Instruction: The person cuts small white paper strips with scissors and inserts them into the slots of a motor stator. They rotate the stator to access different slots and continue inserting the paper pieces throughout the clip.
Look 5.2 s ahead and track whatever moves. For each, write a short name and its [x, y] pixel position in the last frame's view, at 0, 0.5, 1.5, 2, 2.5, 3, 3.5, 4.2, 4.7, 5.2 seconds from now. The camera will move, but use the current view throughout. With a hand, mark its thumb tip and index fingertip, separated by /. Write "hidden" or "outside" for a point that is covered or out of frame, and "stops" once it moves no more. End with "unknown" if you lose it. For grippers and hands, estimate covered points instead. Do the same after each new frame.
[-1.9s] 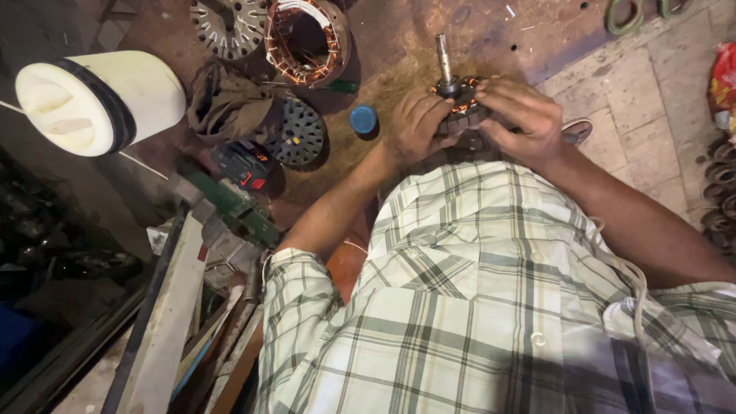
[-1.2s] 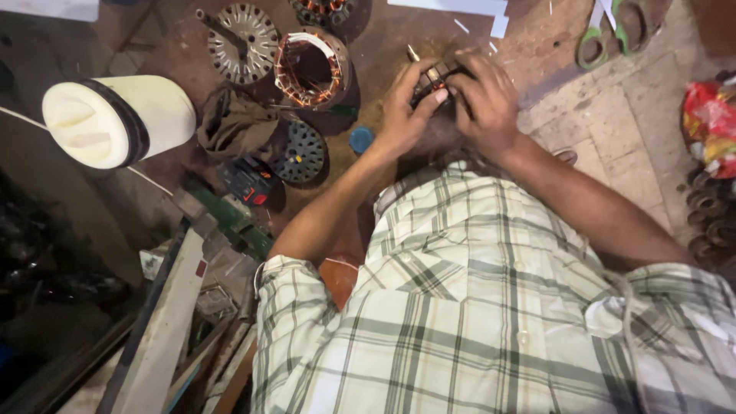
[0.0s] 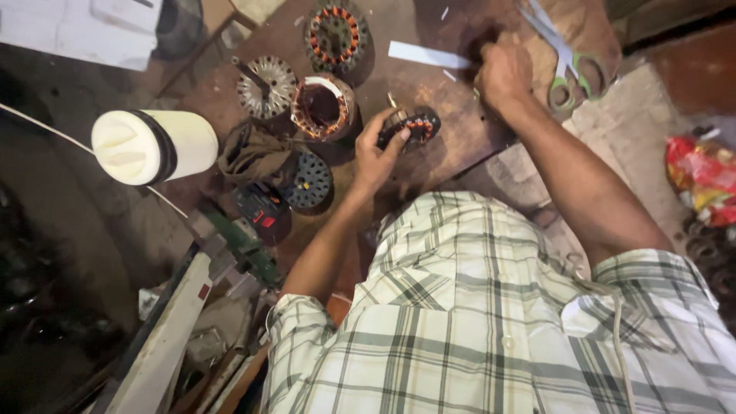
long white paper strip: [431, 56] [474, 113] [480, 85] [474, 84] [478, 82] [453, 58] [434, 32] stops
green-handled scissors: [565, 60] [565, 60] [518, 119] [511, 121] [514, 119] [532, 108] [580, 49] stops
left hand: [408, 131]/[396, 108] [513, 117]/[519, 88] [504, 88]/[504, 81] [492, 88]/[497, 82] [491, 87]/[494, 78] [475, 59]/[472, 58] [488, 121]/[484, 77] [456, 174]/[456, 167] [474, 118]/[478, 109] [479, 118]/[483, 111]
right hand: [487, 71]/[486, 61] [536, 112]/[536, 102] [495, 166]/[506, 122] [487, 164]/[495, 124] [486, 158]/[496, 116] [502, 139]/[537, 83] [506, 111]/[519, 66] [514, 141]/[506, 132] [501, 120]/[496, 105] [499, 121]/[502, 99]

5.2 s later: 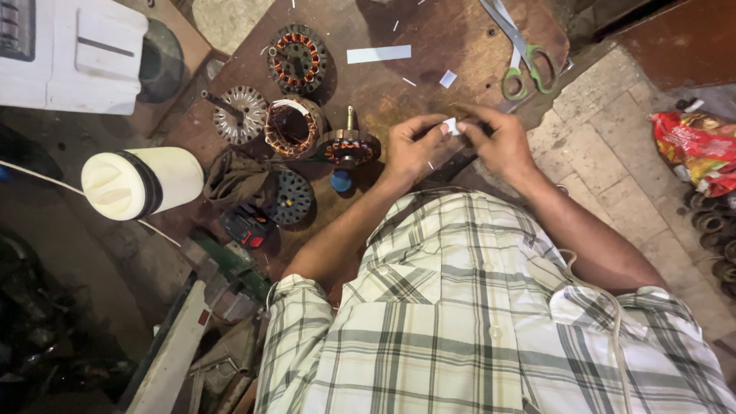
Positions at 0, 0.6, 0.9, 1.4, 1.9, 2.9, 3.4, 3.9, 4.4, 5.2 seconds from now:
copper-wound stator with shaft: [348, 146] [348, 146] [348, 146] [348, 146] [348, 146] [348, 146] [360, 150] [376, 136] [399, 132] [394, 134]
small white paper piece: [451, 127] [455, 124] [462, 122] [465, 125] [459, 130] [454, 130] [473, 97] [464, 92] [414, 133] [407, 132]
left hand: [443, 128]/[447, 120] [448, 127]/[451, 120] [452, 129]/[455, 122] [455, 137]/[453, 123] [448, 133]/[450, 125] [449, 137]/[449, 132] [372, 152]/[342, 127] [381, 138]/[359, 119] [407, 133]/[400, 114] [411, 142]/[403, 123]
right hand: [462, 128]/[461, 108] [463, 121]/[462, 114] [471, 114]/[473, 106] [473, 121]/[465, 130] [470, 127]/[462, 124] [460, 135]/[454, 122] [482, 95]/[476, 85] [471, 94]/[468, 86] [424, 132]/[421, 127] [422, 137]/[411, 132]

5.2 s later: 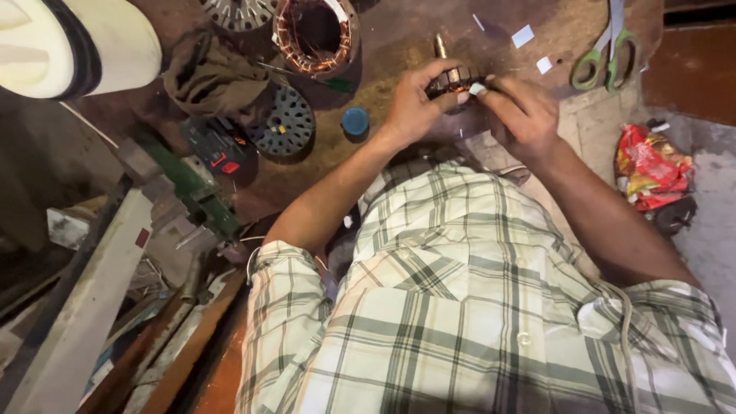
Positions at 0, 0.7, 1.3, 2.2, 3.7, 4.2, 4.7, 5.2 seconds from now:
copper-wound stator with shaft: [454, 84] [459, 86] [456, 88] [475, 134] [461, 99] [451, 93] [452, 94] [455, 99]
small white paper piece: [544, 64] [544, 64] [544, 64] [544, 64] [504, 89] [466, 105] [473, 100] [468, 98]
left hand: [462, 99]/[462, 71] [463, 94]/[459, 74] [467, 94]/[465, 71] [475, 152]/[470, 120] [460, 110]/[459, 75] [460, 107]/[460, 75] [457, 108]/[457, 79] [461, 105]/[458, 86]
right hand: [490, 101]/[483, 91] [487, 98]/[481, 94] [499, 105]/[481, 84] [498, 141]/[495, 122] [520, 93]/[516, 85] [485, 113]/[481, 105] stops

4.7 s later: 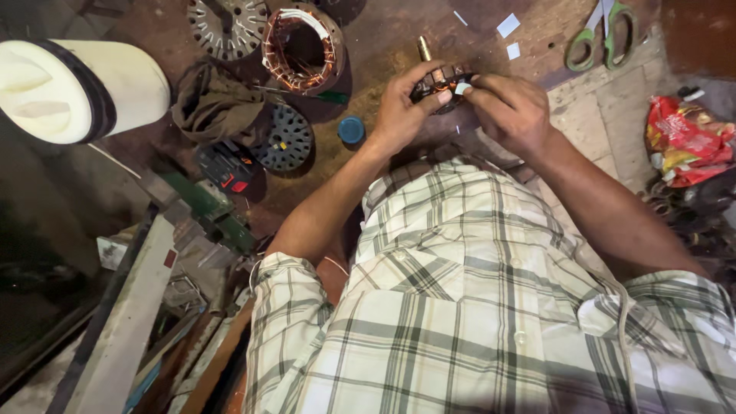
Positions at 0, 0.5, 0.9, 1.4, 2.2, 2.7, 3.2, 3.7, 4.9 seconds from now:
copper-wound stator with shaft: [442, 85] [444, 89] [445, 86] [446, 90] [469, 117] [457, 88] [450, 90] [444, 86] [451, 83]
small white paper piece: [513, 51] [513, 51] [513, 51] [513, 51] [513, 51] hidden hidden hidden [465, 82]
left hand: [447, 98]/[446, 69] [451, 95]/[446, 76] [451, 96]/[447, 79] [458, 96]/[453, 73] [466, 137]/[463, 106] [460, 100]/[449, 62] [454, 105]/[451, 70] [453, 98]/[453, 69] [458, 89]/[448, 71]
right hand: [476, 99]/[471, 90] [478, 101]/[471, 92] [482, 106]/[465, 90] [477, 88]/[476, 75] [487, 127]/[488, 100] [524, 74]/[519, 65] [507, 84]/[504, 77] [476, 109]/[465, 100] [483, 92]/[474, 87]

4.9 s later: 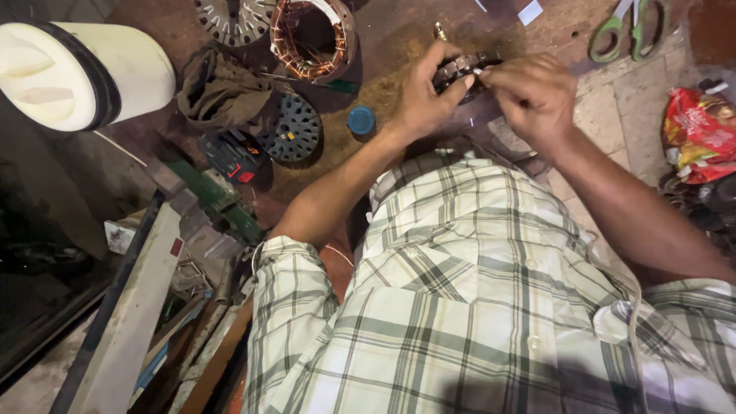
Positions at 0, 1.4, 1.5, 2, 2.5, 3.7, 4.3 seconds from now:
copper-wound stator with shaft: [462, 72] [459, 72] [460, 73] [460, 74] [479, 95] [476, 72] [477, 71]
left hand: [470, 79]/[459, 60] [470, 79]/[463, 58] [471, 81]/[465, 59] [471, 83]/[466, 60] [477, 105]/[480, 75] [473, 84]/[472, 51] [470, 88]/[461, 48]
right hand: [497, 82]/[487, 76] [501, 83]/[484, 68] [497, 84]/[483, 73] [501, 100]/[480, 70] [501, 104]/[521, 63] [493, 80]/[499, 67] [506, 61]/[508, 28]

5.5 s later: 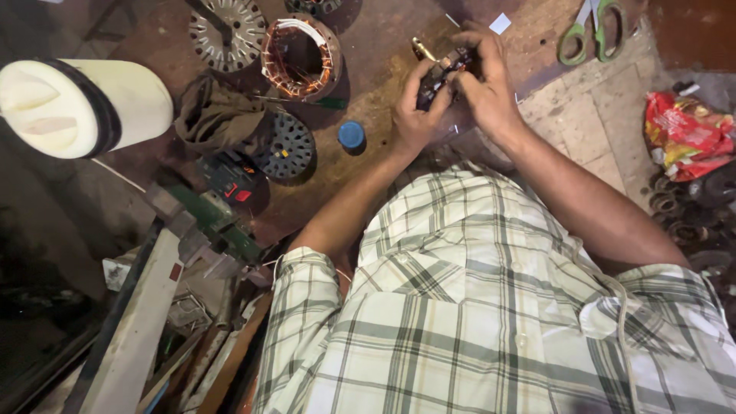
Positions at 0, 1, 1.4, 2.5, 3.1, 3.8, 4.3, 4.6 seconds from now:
copper-wound stator with shaft: [444, 77] [450, 78] [450, 81] [460, 70] [456, 63] [461, 63] [461, 55] [463, 51]
left hand: [445, 91]/[430, 63] [462, 120]/[408, 58] [458, 118]/[412, 55] [449, 125]/[414, 69] [445, 117]/[413, 58] [447, 113]/[414, 56] stops
right hand: [461, 77]/[461, 39] [448, 114]/[473, 47] [448, 113]/[449, 61] [442, 100]/[461, 56] [435, 96]/[466, 50] [442, 97]/[466, 48] [431, 72]/[469, 36] [459, 56]/[470, 36]

